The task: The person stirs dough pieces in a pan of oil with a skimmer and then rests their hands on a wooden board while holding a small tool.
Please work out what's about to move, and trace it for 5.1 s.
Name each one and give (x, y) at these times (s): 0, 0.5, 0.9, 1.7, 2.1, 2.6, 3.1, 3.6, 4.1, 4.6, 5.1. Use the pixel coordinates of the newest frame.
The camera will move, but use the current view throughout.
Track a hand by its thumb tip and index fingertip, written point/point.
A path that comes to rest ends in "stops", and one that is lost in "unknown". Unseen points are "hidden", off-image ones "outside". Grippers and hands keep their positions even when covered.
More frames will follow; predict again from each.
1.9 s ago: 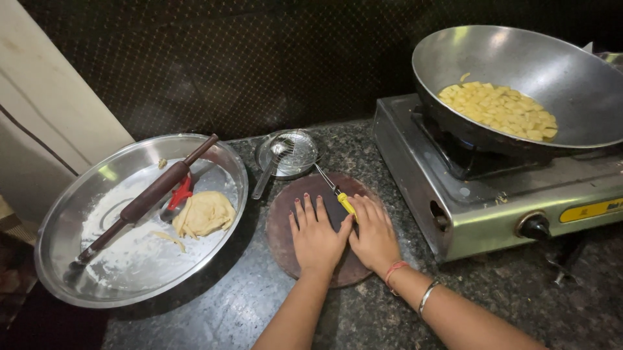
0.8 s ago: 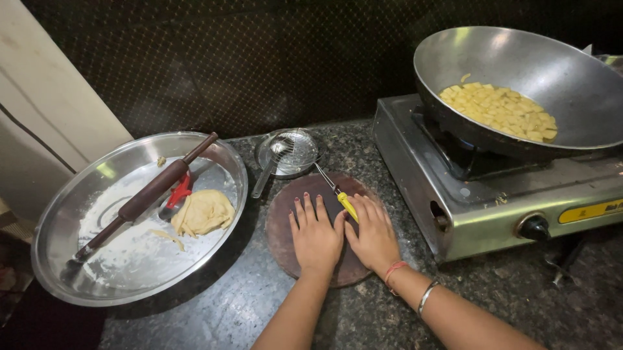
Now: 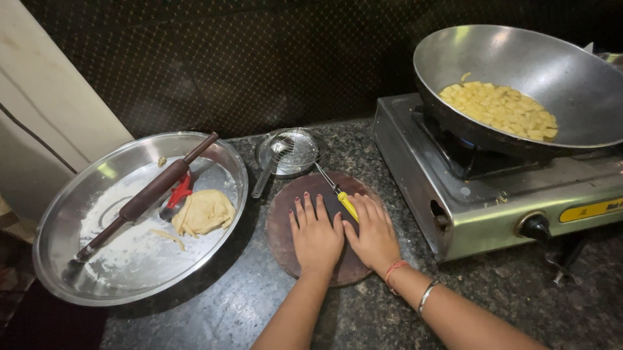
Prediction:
left hand: (338, 214)/(316, 196) (338, 215)/(317, 196) (338, 215)/(316, 196) (338, 215)/(316, 196) (338, 214)/(316, 196) (341, 214)/(316, 196) (347, 218)/(316, 197) (348, 218)/(316, 197) (352, 216)/(316, 197) (352, 216)/(316, 197) (344, 214)/(317, 196)

